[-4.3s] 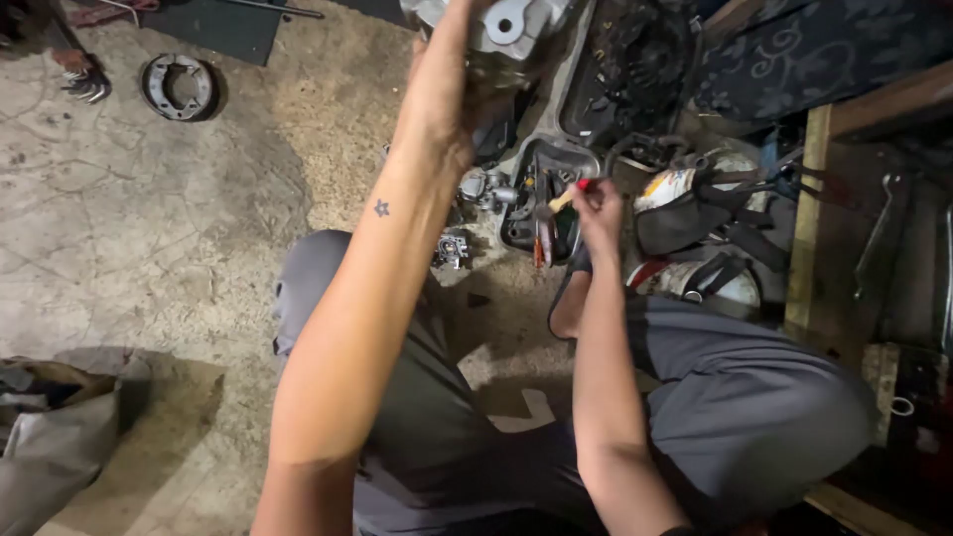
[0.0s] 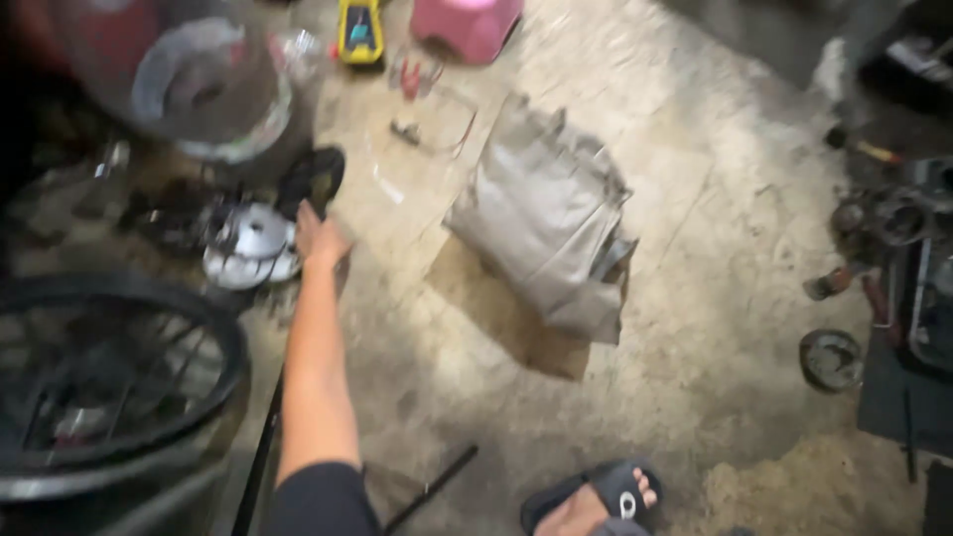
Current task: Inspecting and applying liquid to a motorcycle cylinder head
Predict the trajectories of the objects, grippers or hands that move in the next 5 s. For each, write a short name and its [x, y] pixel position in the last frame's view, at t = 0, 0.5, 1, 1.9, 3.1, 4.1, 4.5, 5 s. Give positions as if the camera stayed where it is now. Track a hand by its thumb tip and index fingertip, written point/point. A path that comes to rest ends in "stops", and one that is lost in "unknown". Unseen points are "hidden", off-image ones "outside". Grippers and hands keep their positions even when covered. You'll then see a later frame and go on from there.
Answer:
dark olive rag: [313, 182] [313, 199] [384, 146] outside outside outside outside outside
left hand: [347, 219]/[316, 201] [322, 238]/[310, 235] [357, 130]/[354, 133] outside outside outside outside outside

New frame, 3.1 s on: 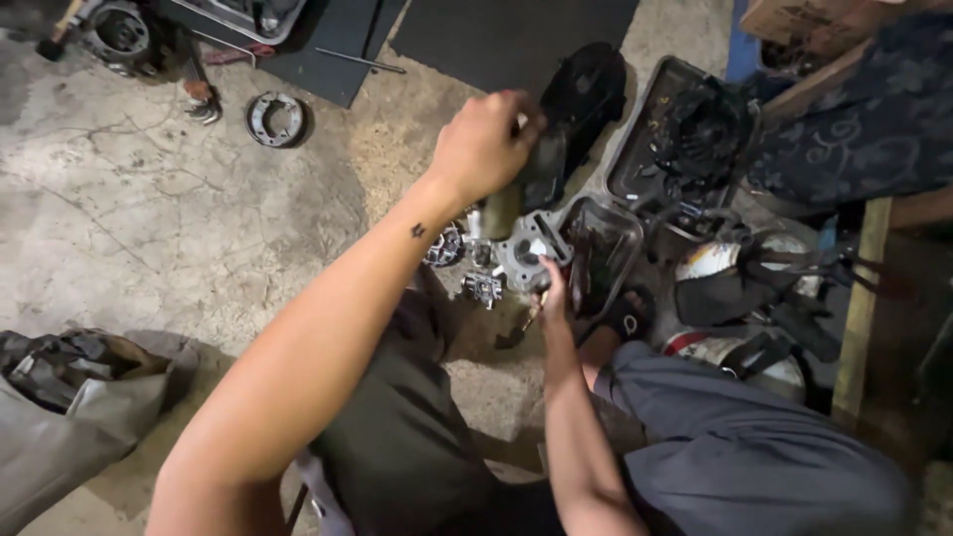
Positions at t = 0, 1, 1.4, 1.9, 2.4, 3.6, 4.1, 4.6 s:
silver motorcycle cylinder head: [532, 253] [531, 273] [542, 305] [540, 329] [538, 324] [522, 334] stops
small brush with red-tipped wooden handle: [521, 325] [526, 339] [498, 364] [498, 384] [496, 377] [535, 392] [775, 456] hidden
dark olive rag: [506, 191] [514, 229] [524, 236] [547, 264] [562, 277] [531, 268] [473, 247] [448, 250]
left hand: [526, 129]/[535, 126] [541, 203]/[534, 175] [580, 208]/[572, 184] [619, 249]/[597, 214] [595, 252]/[606, 228] [570, 236]/[575, 217] [514, 196]/[502, 187] [489, 191]/[460, 183]
right hand: [548, 260]/[535, 261] [544, 284]/[532, 280] [553, 318]/[534, 315] [549, 342]/[530, 346] [542, 336]/[532, 336] [586, 343]/[576, 356] [762, 459]/[813, 264] outside

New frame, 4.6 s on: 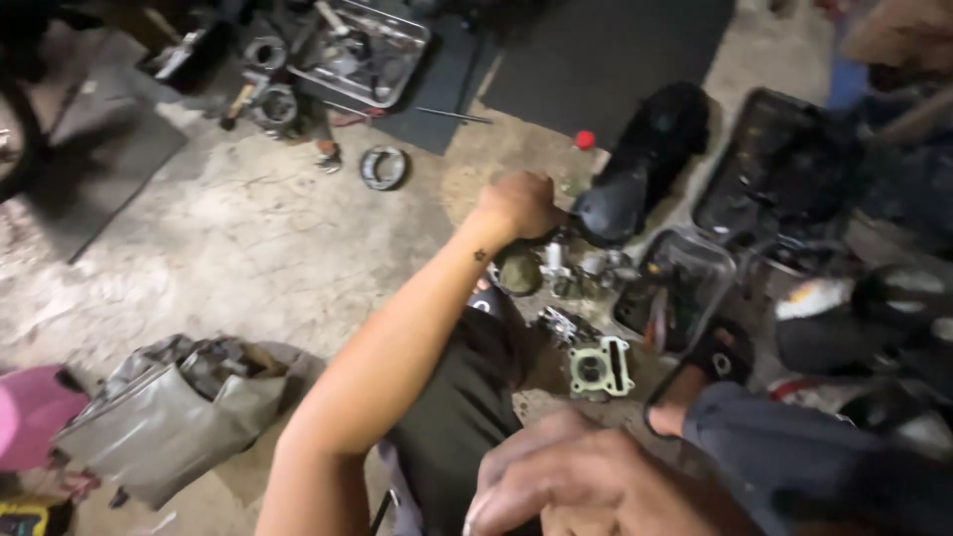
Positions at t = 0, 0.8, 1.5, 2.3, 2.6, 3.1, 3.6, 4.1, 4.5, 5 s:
silver motorcycle cylinder head: [599, 368] [599, 368] [599, 368] [596, 353] [603, 342] [636, 246] [603, 180] [556, 145] [437, 120] [440, 96]
small brush with red-tipped wooden handle: hidden hidden [667, 299] [634, 345] [643, 337] [705, 260] [716, 209] [688, 221] [612, 353] [598, 351]
dark olive rag: [520, 264] [521, 273] [582, 265] [590, 253] [577, 260] [537, 293] stops
left hand: [561, 215]/[534, 208] [570, 247]/[560, 229] [587, 246]/[598, 237] [589, 244]/[580, 235] [559, 258]/[563, 245] [584, 214]/[584, 216] [493, 163]/[521, 158] [457, 167]/[503, 142] [394, 169]/[459, 132] [387, 189]/[415, 113]
right hand: [519, 533]/outside [417, 504]/[359, 459] [630, 313]/[650, 308] [596, 360]/[616, 362] [606, 348]/[627, 352] [631, 249]/[659, 238] [613, 191]/[621, 215] [672, 174]/[670, 194] [600, 346]/[610, 354] [582, 219]/[611, 207]

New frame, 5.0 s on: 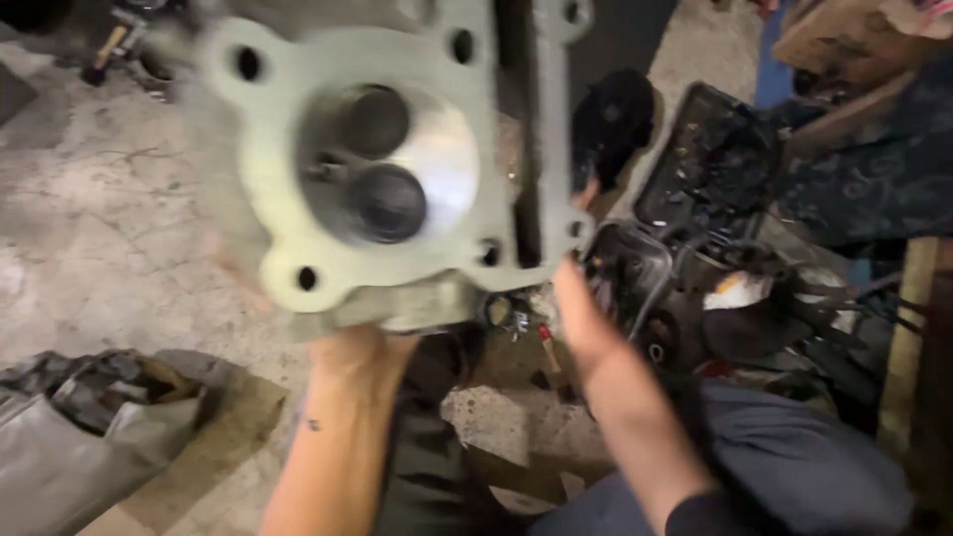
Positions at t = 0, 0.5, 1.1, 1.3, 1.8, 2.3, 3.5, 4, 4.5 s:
silver motorcycle cylinder head: [399, 156] [451, 156] [582, 255] [618, 275] [622, 297] [613, 291] [615, 293] [612, 288] [564, 264]
clear plastic bottle with red cap: hidden hidden [800, 123] [874, 126] [834, 133] [840, 113] [861, 109] [862, 100] [689, 168]
left hand: [326, 267]/[358, 149] [307, 175]/[378, 131] [485, 225]/[555, 206] [528, 243]/[586, 234] [545, 259]/[591, 248] [535, 255]/[593, 253] [537, 256]/[596, 256] [534, 251]/[591, 256] [463, 257]/[522, 232]
right hand: [533, 227]/[563, 215] [539, 123]/[566, 93] [688, 161]/[777, 109] [736, 180]/[762, 172] [705, 211]/[679, 206] [685, 199]/[662, 205] [678, 187]/[665, 204] [694, 171]/[699, 179] [656, 181]/[684, 132]

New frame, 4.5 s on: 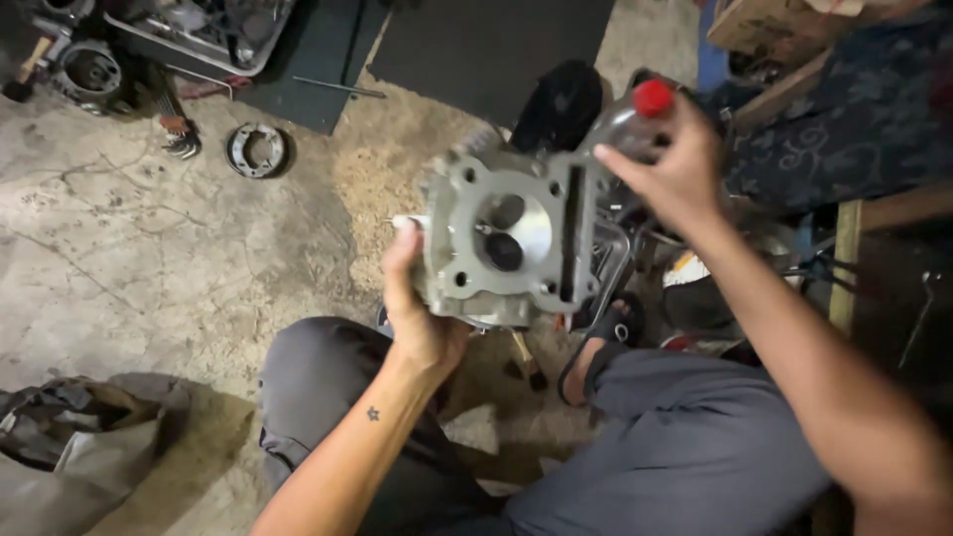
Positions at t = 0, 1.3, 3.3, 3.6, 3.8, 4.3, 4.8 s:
silver motorcycle cylinder head: [506, 234] [429, 211] [482, 212] [472, 209] [481, 209] [493, 207] [518, 265]
clear plastic bottle with red cap: [633, 137] hidden hidden hidden hidden hidden [492, 142]
left hand: [405, 231]/[467, 205] [311, 232]/[357, 209] [356, 204]/[417, 173] [346, 205]/[417, 171] [350, 205]/[411, 172] [365, 196]/[433, 170] [425, 214]/[481, 216]
right hand: [603, 151]/[627, 101] [523, 225]/[522, 225] [562, 344]/[547, 321] [507, 361]/[514, 353] [508, 357]/[513, 356] [536, 278]/[532, 275] [555, 241]/[540, 194]

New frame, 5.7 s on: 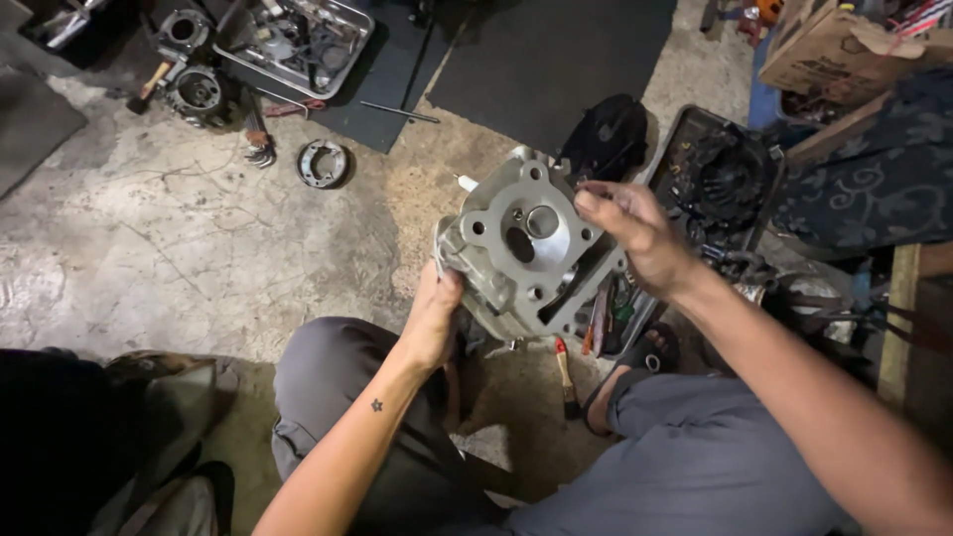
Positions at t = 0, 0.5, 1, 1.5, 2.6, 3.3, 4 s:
silver motorcycle cylinder head: [529, 246] [525, 239] [513, 246] [529, 261] [539, 271] stops
left hand: [464, 266]/[470, 234] [460, 260]/[480, 243] [415, 246]/[483, 232] [458, 269]/[489, 252] [475, 270]/[506, 259] stops
right hand: [577, 193]/[571, 211] [583, 203]/[589, 225] [583, 220]/[581, 243] [605, 210]/[581, 169] [582, 227]/[584, 205] [585, 232]/[587, 210] [581, 234]/[582, 216]

